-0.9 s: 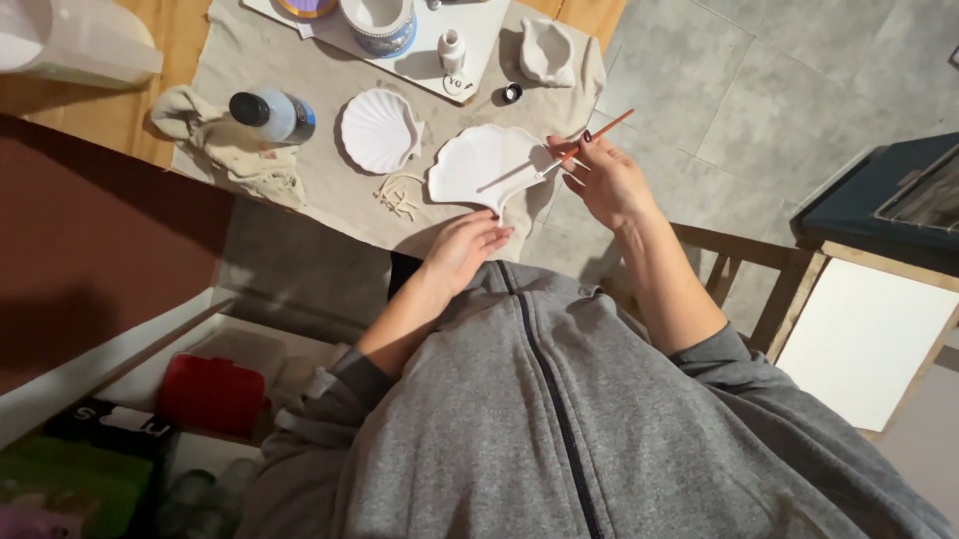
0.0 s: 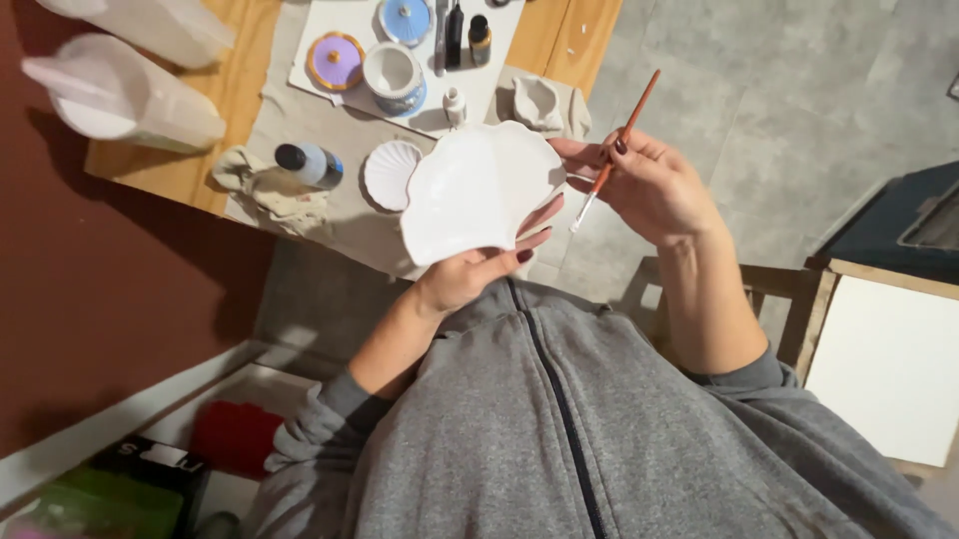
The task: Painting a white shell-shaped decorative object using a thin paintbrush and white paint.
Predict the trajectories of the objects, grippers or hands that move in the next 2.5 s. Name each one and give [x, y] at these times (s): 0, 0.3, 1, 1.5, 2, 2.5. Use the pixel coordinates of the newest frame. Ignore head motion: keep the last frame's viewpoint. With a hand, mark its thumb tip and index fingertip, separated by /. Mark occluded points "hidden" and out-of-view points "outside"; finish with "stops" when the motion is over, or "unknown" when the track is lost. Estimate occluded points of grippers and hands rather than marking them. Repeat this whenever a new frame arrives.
large white shell-shaped dish: [477, 190] [454, 230] [480, 258] stops
thin red-handled paintbrush: [616, 151] [634, 115] [621, 267] [594, 271] [595, 265] [613, 274]
left hand: [524, 249]/[539, 198] [535, 269]/[546, 196] [530, 267]/[557, 207] [520, 257]/[541, 199] [556, 295]/[530, 212] [559, 291]/[523, 197]
right hand: [623, 147]/[602, 149] [635, 124]/[617, 124] [605, 259]/[602, 243] [581, 263]/[575, 251] [586, 257]/[576, 248] [596, 259]/[585, 249]

